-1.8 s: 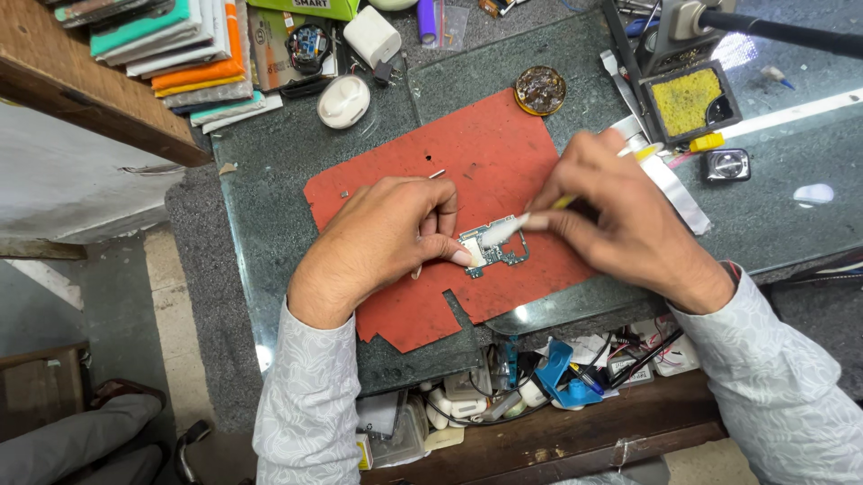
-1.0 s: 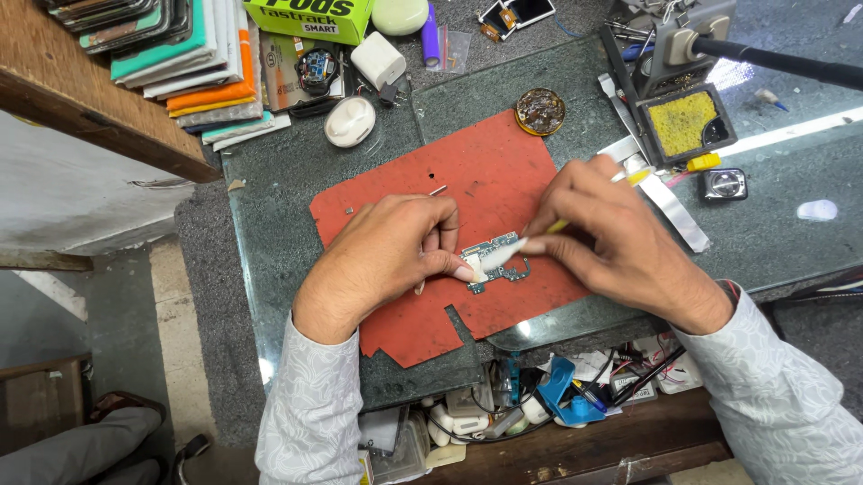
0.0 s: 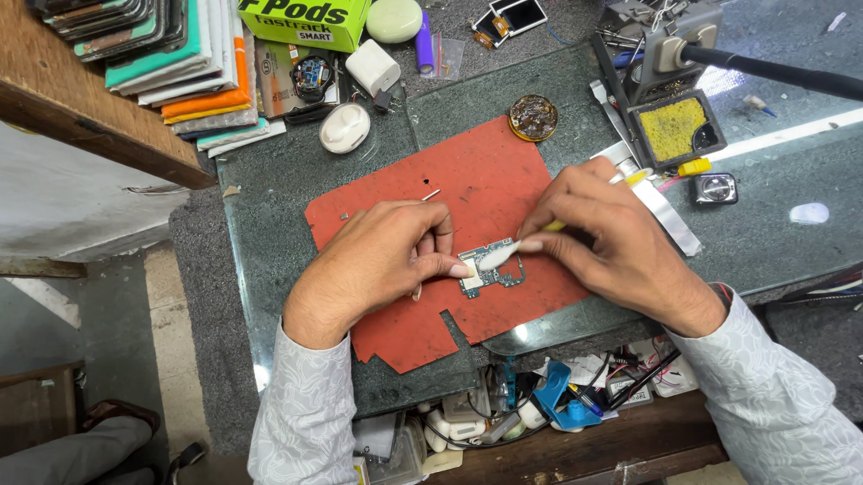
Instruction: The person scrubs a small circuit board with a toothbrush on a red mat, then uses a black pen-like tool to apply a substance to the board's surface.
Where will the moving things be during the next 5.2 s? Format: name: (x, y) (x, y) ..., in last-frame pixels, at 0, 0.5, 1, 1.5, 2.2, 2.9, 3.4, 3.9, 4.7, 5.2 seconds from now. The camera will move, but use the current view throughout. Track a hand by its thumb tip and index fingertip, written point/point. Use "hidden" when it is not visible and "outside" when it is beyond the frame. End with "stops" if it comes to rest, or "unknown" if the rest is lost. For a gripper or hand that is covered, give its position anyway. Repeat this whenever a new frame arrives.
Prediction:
white and yellow toothbrush: (503, 253) (502, 262) (502, 261) (503, 251) (501, 244) (496, 265) (495, 274) (497, 276) stops
right hand: (529, 248)/(529, 238) (525, 262)/(520, 245) (528, 256)/(527, 245) (527, 248)/(530, 240) (521, 248)/(530, 239) (517, 263)/(527, 252) (517, 269)/(526, 257) (520, 267)/(533, 256) (522, 264)/(537, 254) (525, 268)/(526, 257)

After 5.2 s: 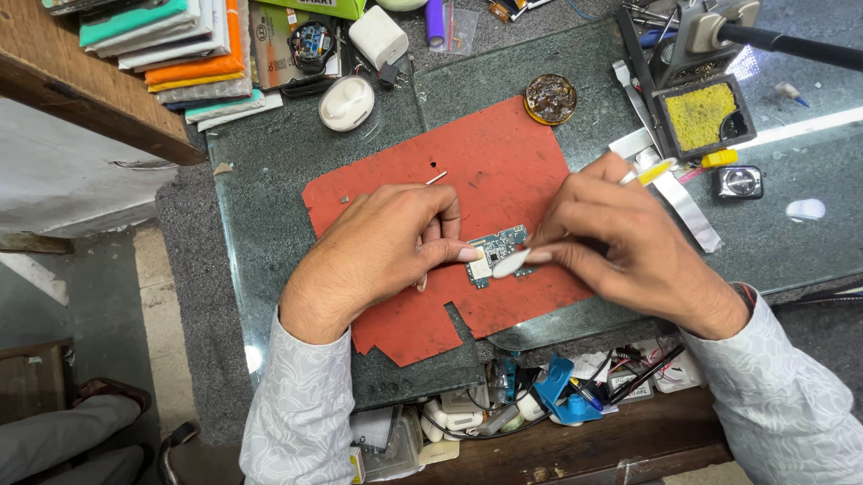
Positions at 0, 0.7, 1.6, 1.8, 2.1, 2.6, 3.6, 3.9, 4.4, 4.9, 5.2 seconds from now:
white and yellow toothbrush: (516, 260) (518, 252) (516, 238) (514, 240) (517, 227) (511, 249) (512, 253) (514, 256) (521, 234) stops
right hand: (541, 257)/(543, 246) (538, 256)/(548, 244) (538, 241)/(546, 232) (535, 245)/(542, 234) (539, 230)/(549, 221) (531, 255)/(541, 241) (538, 255)/(539, 246) (539, 254)/(540, 245) (545, 239)/(547, 231) stops

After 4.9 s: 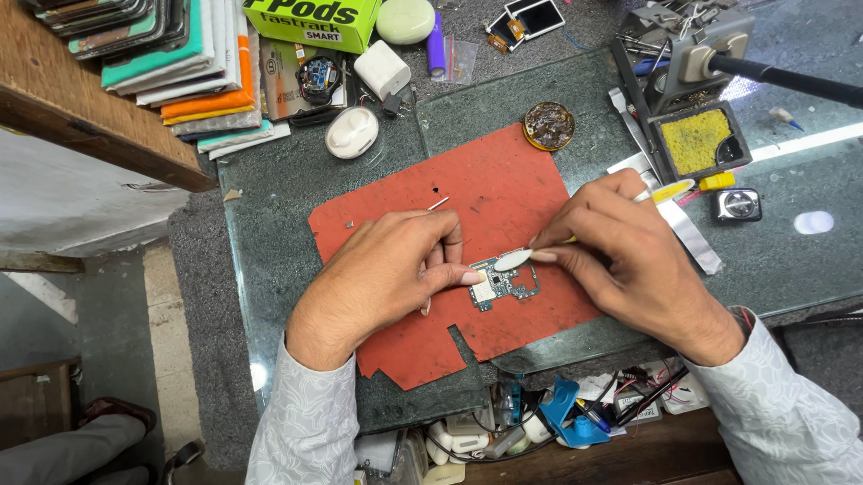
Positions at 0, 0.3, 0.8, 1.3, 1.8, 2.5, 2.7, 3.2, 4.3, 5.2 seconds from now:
left hand: (479, 275)/(444, 267) (479, 275)/(443, 268) (480, 278)/(442, 268) (481, 276)/(445, 267) (481, 275)/(443, 267) (481, 276)/(443, 267) (482, 277)/(442, 269) (510, 283)/(476, 248) (524, 295)/(487, 261) (487, 256)/(484, 239)
right hand: (543, 262)/(545, 256) (544, 265)/(545, 258) (547, 260)/(546, 253) (544, 255)/(547, 249) (542, 259)/(546, 250) (543, 266)/(532, 256) (540, 262)/(531, 244) (546, 250)/(547, 234) (551, 252)/(551, 240) (551, 247)/(545, 222)

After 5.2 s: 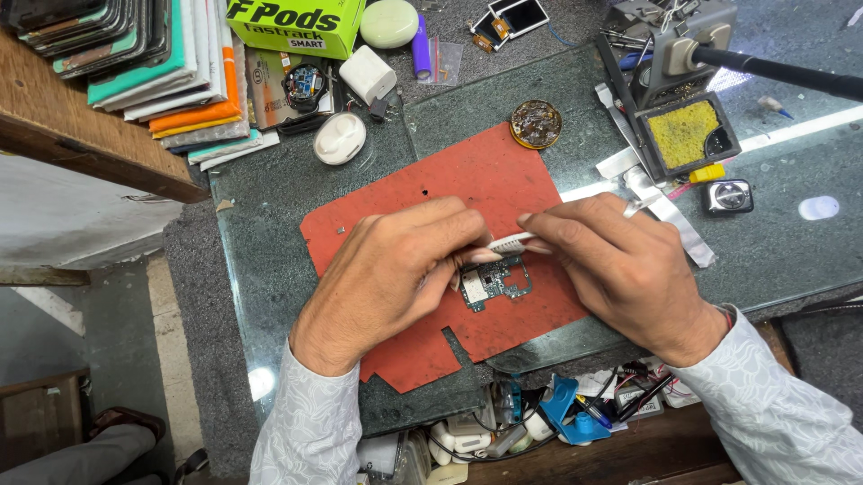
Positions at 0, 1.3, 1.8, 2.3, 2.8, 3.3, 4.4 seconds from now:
white and yellow toothbrush: (515, 241) (504, 197) (502, 234) (497, 248) (496, 231) stops
small circuit board: (495, 280) (488, 249) stops
left hand: (473, 258)/(468, 241) (485, 286)/(473, 221) (469, 285)/(460, 225) (465, 270)/(468, 216) (468, 271)/(468, 215) stops
right hand: (539, 246)/(531, 221) (570, 223)/(527, 175) (544, 248)/(533, 222) (537, 252)/(534, 229) (542, 246)/(515, 221) (551, 250)/(516, 228) (546, 249)/(530, 229)

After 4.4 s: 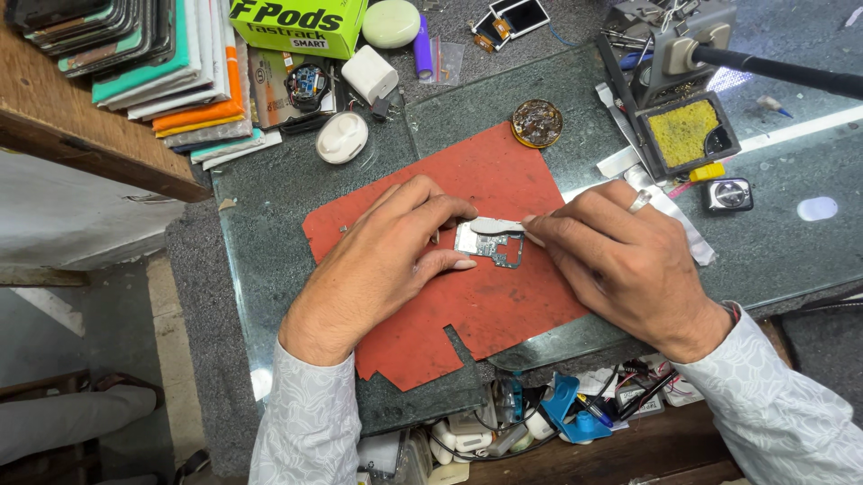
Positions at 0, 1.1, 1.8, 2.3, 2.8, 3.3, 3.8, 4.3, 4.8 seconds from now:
white and yellow toothbrush: (499, 225) (501, 225) (499, 235) (503, 223) (501, 236) (496, 246) (502, 225) (496, 243) (502, 237)
right hand: (548, 246)/(531, 226) (542, 251)/(536, 231) (542, 257)/(533, 238) (541, 248)/(537, 230) (538, 256)/(536, 241) (536, 261)/(536, 249) (547, 254)/(539, 233) (541, 260)/(535, 242) (540, 260)/(537, 245)

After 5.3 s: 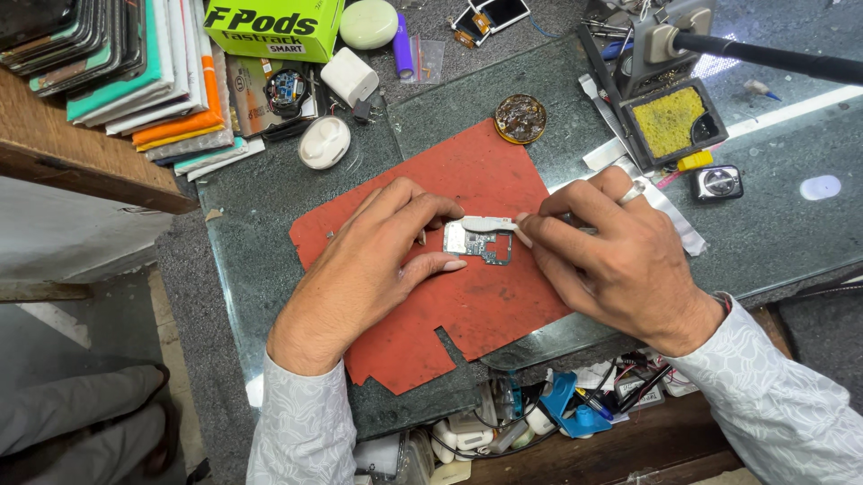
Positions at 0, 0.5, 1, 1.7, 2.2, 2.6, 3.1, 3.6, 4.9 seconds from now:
white and yellow toothbrush: (491, 225) (487, 240) (487, 237) (486, 241) (496, 216) (491, 222) (483, 243) (492, 221) (482, 242)

